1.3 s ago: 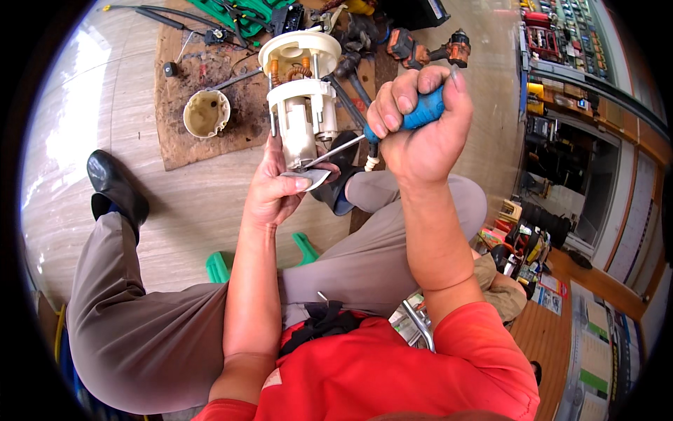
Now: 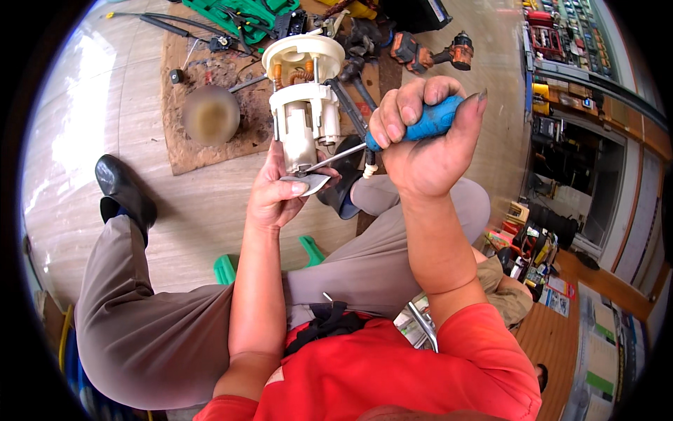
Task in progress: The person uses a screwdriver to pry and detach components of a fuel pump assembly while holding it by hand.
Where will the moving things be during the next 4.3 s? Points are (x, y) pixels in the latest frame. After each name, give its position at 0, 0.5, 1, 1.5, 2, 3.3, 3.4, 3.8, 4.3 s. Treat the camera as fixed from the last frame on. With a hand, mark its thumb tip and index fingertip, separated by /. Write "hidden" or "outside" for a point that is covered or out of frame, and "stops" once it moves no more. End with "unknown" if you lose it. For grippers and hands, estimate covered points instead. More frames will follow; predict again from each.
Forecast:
white fuel pump assembly: (304, 107) (299, 107) (302, 108) (318, 114) (319, 114) (315, 108) stops
blue-handled screwdriver: (393, 133) (388, 132) (383, 135) (391, 133) (392, 132) (415, 142) (417, 141) (399, 138) (392, 140)
left hand: (303, 189)/(297, 125) (296, 182)/(294, 125) (293, 183)/(293, 127) (306, 188)/(310, 135) (314, 191)/(314, 137) (321, 192)/(305, 123) (320, 191)/(303, 122) (323, 189)/(303, 118) (324, 187)/(302, 117)
right hand: (487, 99)/(437, 96) (489, 105)/(433, 97) (492, 113)/(418, 108) (464, 70)/(403, 89) (448, 51)/(406, 86) (447, 88)/(418, 106) (467, 90)/(425, 106) (447, 94)/(404, 106) (444, 110)/(398, 107)

